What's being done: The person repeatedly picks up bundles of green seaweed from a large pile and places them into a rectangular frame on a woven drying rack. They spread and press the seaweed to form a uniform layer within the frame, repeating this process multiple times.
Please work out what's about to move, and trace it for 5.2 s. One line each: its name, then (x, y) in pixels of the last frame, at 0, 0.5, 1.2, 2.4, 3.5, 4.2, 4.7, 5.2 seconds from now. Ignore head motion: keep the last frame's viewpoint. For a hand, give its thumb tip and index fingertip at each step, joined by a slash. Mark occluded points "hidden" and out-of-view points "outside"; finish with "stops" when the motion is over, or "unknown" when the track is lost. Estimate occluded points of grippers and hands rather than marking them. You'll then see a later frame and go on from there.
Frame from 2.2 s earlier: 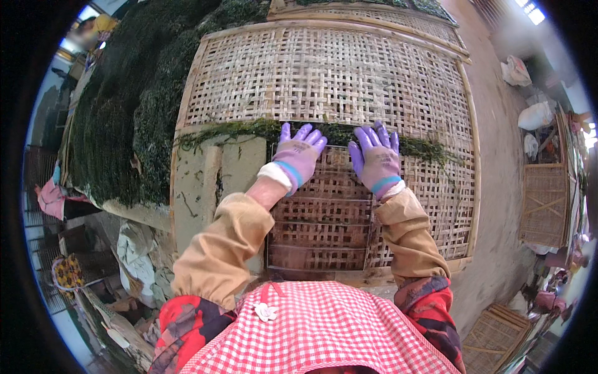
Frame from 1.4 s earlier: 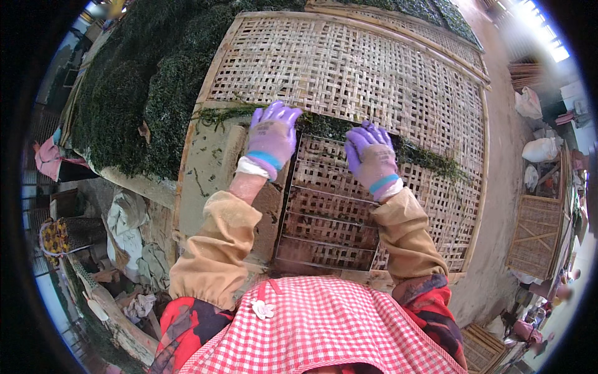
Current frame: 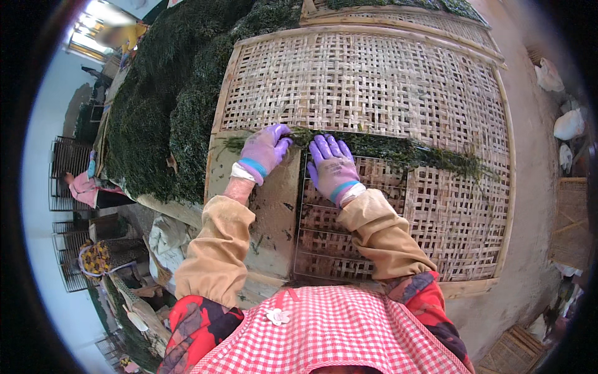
first green seaweed bundle: (364, 146) (383, 145) (365, 143) (388, 147) (391, 147) (404, 150) (406, 148) (363, 145)
left hand: (290, 142)/(287, 133) (443, 162)/(441, 157) (418, 151)/(416, 143) (314, 130)/(315, 122) (335, 137)/(336, 118) (392, 147)/(394, 126) (395, 157)/(397, 132) (410, 178)/(412, 159)
right hand: (311, 163)/(313, 142) (311, 164)/(316, 149) (313, 163)/(318, 149) (315, 165)/(319, 150) (395, 166)/(402, 149) (416, 160)/(414, 124) (419, 165)/(416, 131) (396, 152)/(397, 143)

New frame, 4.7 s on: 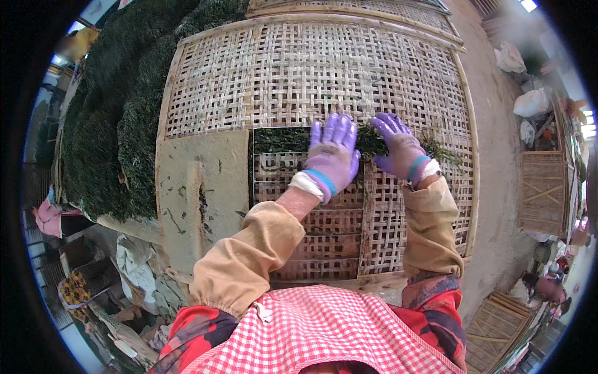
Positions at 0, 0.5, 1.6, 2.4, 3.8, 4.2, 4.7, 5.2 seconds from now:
first green seaweed bundle: (363, 140) (316, 140) (320, 138) (311, 139) (296, 141) (296, 141) (296, 141) (306, 140)
left hand: (351, 150)/(352, 124) (369, 170)/(370, 150) (318, 156)/(318, 134) (287, 181)/(293, 163) (280, 198)/(283, 177) (281, 203)/(286, 182) (269, 190)/(272, 173) (257, 156)/(253, 150)
right hand: (377, 156)/(373, 121) (352, 144)/(353, 135) (344, 153)/(338, 137) (373, 154)/(378, 143) (356, 177)/(359, 165) (336, 165)/(335, 160) (330, 167)/(331, 159) (276, 160)/(275, 150)

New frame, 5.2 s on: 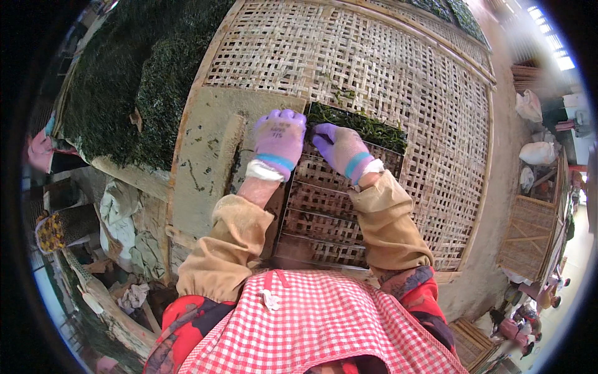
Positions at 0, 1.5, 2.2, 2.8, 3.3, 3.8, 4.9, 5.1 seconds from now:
first green seaweed bundle: (355, 127) (352, 128) (350, 126) (349, 128) (365, 131) (364, 132) (342, 122) (347, 119)
left hand: (303, 129)/(299, 122) (347, 91)/(349, 91) (356, 137)/(372, 124) (344, 115)/(353, 87) (344, 136)/(361, 112) (354, 128)/(369, 110) (312, 125)/(328, 111) (299, 116)/(313, 99)
right hand: (320, 138)/(318, 128) (399, 151)/(408, 139) (385, 150)/(386, 134) (340, 145)/(350, 122) (394, 143)/(402, 138) (403, 145)/(402, 138) (359, 119)/(359, 111) (342, 135)/(343, 125)

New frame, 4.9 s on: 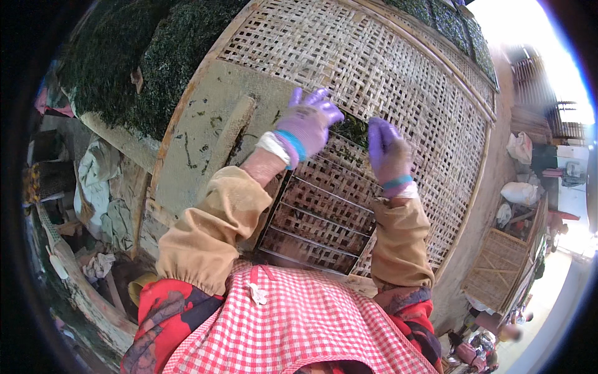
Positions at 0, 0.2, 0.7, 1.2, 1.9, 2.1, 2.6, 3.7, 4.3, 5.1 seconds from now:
first green seaweed bundle: (351, 127) (357, 126) (358, 134) (363, 132) (337, 121) (337, 121) (337, 121) hidden hidden hidden
flat wooden block: (137, 79) (137, 79) (137, 79) (137, 79) (137, 79) (137, 79) (128, 80) (377, 145) (365, 134) (358, 136)
left hand: (321, 124)/(338, 113) (310, 112)/(327, 98) (330, 127)/(345, 112) (340, 140)/(359, 125) (160, 141)/(162, 129) (148, 118)/(146, 115) (126, 83)/(127, 92) (354, 134)/(351, 124) (323, 148)/(333, 126) (224, 225)/(230, 210)
right hand: (368, 128)/(368, 121) (347, 140)/(349, 130) (383, 125)/(385, 119) (370, 145)/(368, 136) (361, 136)/(363, 129) (373, 121)/(373, 112) (428, 188)/(426, 178) (420, 218)/(418, 209) (368, 97)/(374, 90) (385, 99)/(388, 89)

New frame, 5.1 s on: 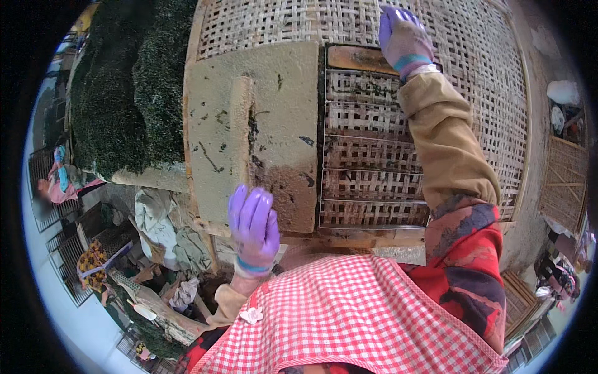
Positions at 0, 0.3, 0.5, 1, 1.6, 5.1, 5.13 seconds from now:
flat wooden block: (372, 60) (355, 61) (329, 70) stops
second green seaweed bundle: hidden hidden hidden hidden (101, 111) (84, 130) (88, 126)
left hand: (272, 214)/(271, 196) (244, 238)/(236, 223) (216, 246)/(205, 234) (155, 241)/(148, 232) (131, 212)/(129, 205) (44, 136)/(50, 133) (44, 136)/(50, 133)
right hand: (386, 17)/(384, 8) (389, 19)/(389, 14) (378, 20)/(387, 8) (139, 152)/(124, 127) (93, 90)/(92, 96) (122, 132)/(123, 120) (137, 140)/(138, 129)

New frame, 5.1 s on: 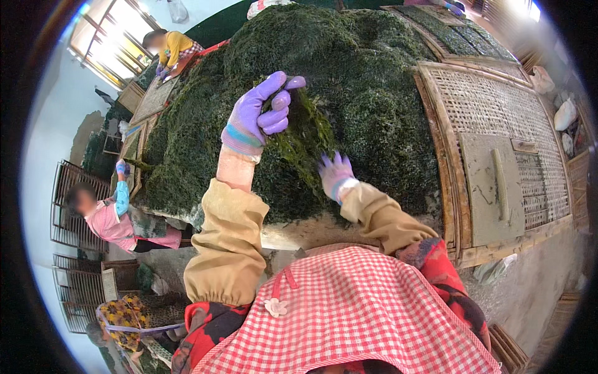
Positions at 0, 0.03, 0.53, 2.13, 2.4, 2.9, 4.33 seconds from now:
second green seaweed bundle: (303, 136) (310, 134) (309, 149) (318, 92) (309, 56) (320, 113) (525, 160)
left hand: (276, 74)/(302, 82) (279, 73)/(304, 82) (294, 102)/(318, 113) (276, 23)/(314, 29) outside (299, 8)/(322, 18) (522, 162)/(511, 159)
right hand: (326, 173)/(321, 161) (336, 189)/(331, 179) (317, 160)/(316, 141) (342, 198)/(340, 184) (310, 124)/(303, 103) (380, 206)/(379, 194) (539, 151)/(537, 148)

